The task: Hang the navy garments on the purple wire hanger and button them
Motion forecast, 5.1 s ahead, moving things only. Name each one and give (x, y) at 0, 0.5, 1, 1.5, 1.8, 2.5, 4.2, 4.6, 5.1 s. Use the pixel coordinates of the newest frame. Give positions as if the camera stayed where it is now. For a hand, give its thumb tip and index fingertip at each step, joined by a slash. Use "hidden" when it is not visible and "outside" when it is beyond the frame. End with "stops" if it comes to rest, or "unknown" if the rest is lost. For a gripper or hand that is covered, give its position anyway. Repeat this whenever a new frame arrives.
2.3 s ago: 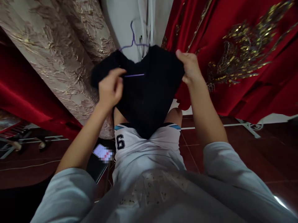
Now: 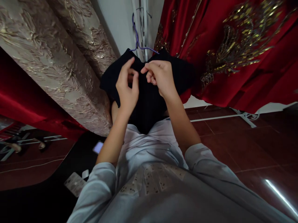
navy garment: (147, 90) (146, 88) (147, 115) (146, 108) (148, 105) (147, 106) (151, 75) (140, 111) (138, 119)
purple wire hanger: (139, 48) (139, 48) (139, 48) (139, 48) (139, 48) (139, 48) (124, 48) (128, 71) (131, 89)
left hand: (142, 76)/(137, 70) (97, 73)/(100, 74) (138, 91)/(138, 93) (135, 121)/(133, 121) (122, 109)/(124, 106) (116, 104)/(115, 105) (124, 61)/(121, 65) (142, 68)/(140, 77) (152, 73)/(143, 85)
right hand: (145, 62)/(143, 73) (138, 95)/(137, 100) (138, 105)/(138, 96) (143, 82)/(141, 83) (154, 77)/(160, 82) (163, 79)/(171, 81) (207, 17)/(175, 36) (144, 100)/(145, 78) (149, 91)/(153, 71)

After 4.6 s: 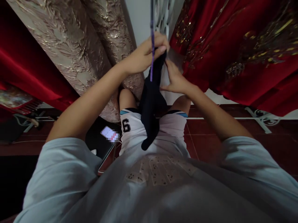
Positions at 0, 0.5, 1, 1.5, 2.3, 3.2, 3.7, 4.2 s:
navy garment: (151, 99) (148, 107) (155, 69) (157, 76) (162, 73) (160, 73) (165, 76) (167, 70)
purple wire hanger: (153, 43) (162, 60) (176, 5) (185, 13) stops
left hand: (163, 47)/(158, 59) (178, 51)/(161, 68) unknown
right hand: (157, 87)/(161, 63) (163, 78)/(172, 54) (190, 57)/(205, 22) (173, 76)/(181, 68) (157, 101)/(158, 107) (172, 42)/(171, 57) (171, 47)/(173, 58) (161, 84)/(162, 90)

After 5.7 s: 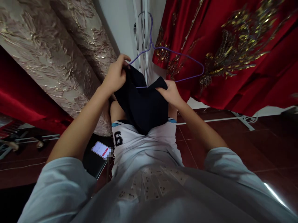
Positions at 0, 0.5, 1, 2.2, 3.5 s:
navy garment: (143, 104) (157, 89) (153, 86) (120, 105) (146, 87)
purple wire hanger: (152, 51) (147, 47) (148, 45) (94, 71) (137, 51)
left hand: (128, 72)/(132, 70) (131, 59)/(129, 56) (129, 50)/(127, 48) (93, 71)/(94, 71) (142, 113)/(137, 106)

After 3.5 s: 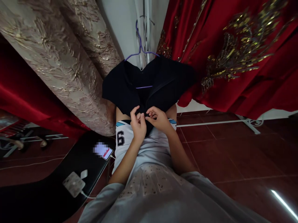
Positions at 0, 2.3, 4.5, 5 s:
navy garment: (148, 88) (142, 117) (150, 81) (133, 128)
purple wire hanger: (141, 53) (141, 53) (130, 43) (129, 84)
left hand: (143, 113)/(139, 107) (139, 95)/(139, 96) (123, 62)/(116, 64) (143, 76)/(134, 82)
right hand: (146, 117)/(147, 114) (140, 104)/(135, 106) (206, 33)/(172, 70) unknown

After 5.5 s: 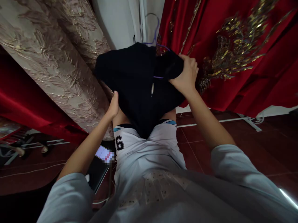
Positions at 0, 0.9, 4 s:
navy garment: (142, 84) (145, 97) (144, 112)
purple wire hanger: (155, 43) (148, 59) (148, 59)
left hand: (119, 90)/(123, 90) (125, 111)/(125, 107) (127, 113)/(124, 112)
right hand: (169, 75)/(178, 58) (168, 91)/(171, 84) (154, 88)/(155, 88)

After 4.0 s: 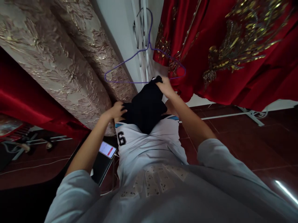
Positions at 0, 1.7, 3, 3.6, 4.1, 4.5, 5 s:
navy garment: (145, 107) (158, 79) (149, 84) (150, 83) (149, 82) (146, 85) (146, 86)
purple wire hanger: (149, 51) (158, 21) (140, 46) stops
left hand: (127, 107)/(125, 106) (147, 45)/(144, 36) (143, 105)/(140, 107) (149, 109)/(138, 98) (150, 110)/(149, 111) (154, 106)/(154, 106) (131, 58)/(126, 61)
right hand: (156, 81)/(156, 82) (195, 56)/(186, 64) (172, 94)/(172, 97) (149, 108)/(149, 111) (147, 106)/(150, 111) (146, 50)/(148, 64) (143, 81)/(148, 88)

